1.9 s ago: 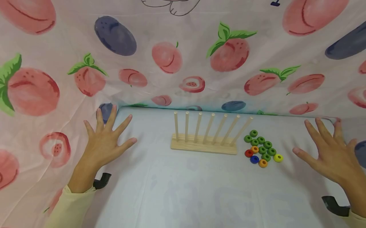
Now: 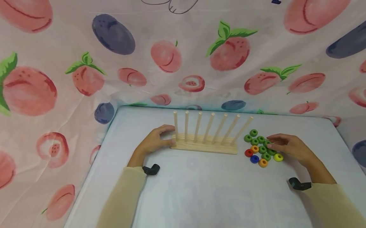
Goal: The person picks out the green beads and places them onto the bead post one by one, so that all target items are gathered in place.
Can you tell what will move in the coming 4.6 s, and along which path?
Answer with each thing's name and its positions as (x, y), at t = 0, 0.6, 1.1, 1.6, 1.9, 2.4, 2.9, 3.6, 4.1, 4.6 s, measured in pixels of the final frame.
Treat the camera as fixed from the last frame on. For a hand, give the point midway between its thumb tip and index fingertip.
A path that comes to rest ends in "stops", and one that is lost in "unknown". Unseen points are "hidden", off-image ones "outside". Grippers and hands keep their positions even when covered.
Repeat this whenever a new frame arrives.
green wooden bead: (267, 144) (267, 144) (267, 144) (267, 144) (267, 144) (268, 143) (269, 135) (269, 130) (267, 127) (263, 120)
right hand: (267, 141) (267, 143) (266, 144) (266, 143) (267, 143) (268, 142) (268, 135) (268, 128) (265, 127) (263, 120)

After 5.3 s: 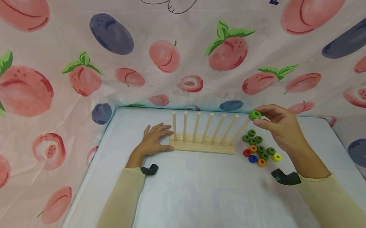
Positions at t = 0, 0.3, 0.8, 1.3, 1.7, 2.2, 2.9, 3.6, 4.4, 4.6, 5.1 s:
green wooden bead: (255, 115) (253, 115) (249, 118) (249, 118) (249, 118) (248, 120) (246, 123) (241, 129) (235, 137) (230, 144) (230, 144)
right hand: (254, 116) (253, 116) (249, 119) (249, 119) (249, 119) (248, 120) (246, 124) (242, 132) (237, 140) (237, 139) (240, 137)

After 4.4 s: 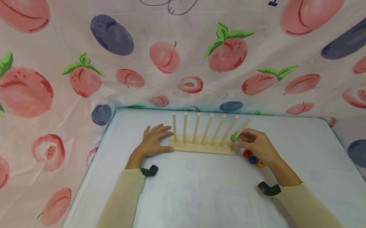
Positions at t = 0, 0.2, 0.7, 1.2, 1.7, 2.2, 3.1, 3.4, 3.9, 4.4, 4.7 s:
green wooden bead: (235, 138) (230, 145) stops
right hand: (237, 140) (237, 140) (240, 137) (247, 135) (257, 139) (260, 146) stops

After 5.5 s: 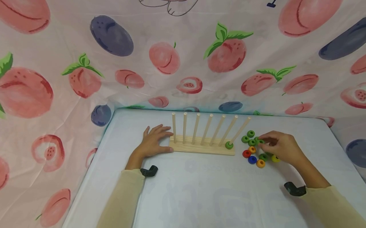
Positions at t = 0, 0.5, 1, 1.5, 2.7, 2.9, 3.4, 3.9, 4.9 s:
green wooden bead: (260, 142) (259, 137) (257, 134) (255, 130) (258, 116) (257, 115) (252, 116) (250, 117) (248, 119)
right hand: (259, 142) (257, 137) (255, 133) (253, 129) (259, 114) (258, 113) (253, 114) (250, 115) (248, 118)

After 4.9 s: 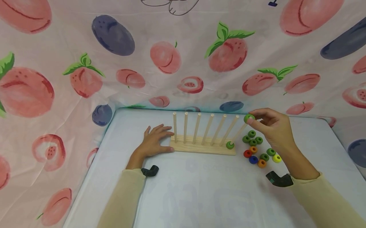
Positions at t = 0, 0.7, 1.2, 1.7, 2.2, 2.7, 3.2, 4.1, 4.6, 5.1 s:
green wooden bead: (249, 119) (249, 121) (248, 122) (247, 123) (231, 143) stops
right hand: (249, 118) (249, 119) (249, 121) (249, 121) (249, 122) (253, 122) (264, 127) (270, 143) (269, 149) (269, 151)

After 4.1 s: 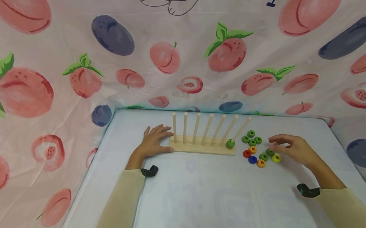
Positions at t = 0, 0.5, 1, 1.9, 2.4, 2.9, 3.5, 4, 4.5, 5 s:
green wooden bead: (270, 152) (270, 152) (270, 151) (268, 146) (265, 142) (263, 138) (260, 131) (261, 123) (258, 115) (252, 114)
right hand: (270, 143) (268, 149) (268, 151) (268, 145) (266, 142) (262, 138) (259, 130) (261, 122) (259, 116) (252, 114)

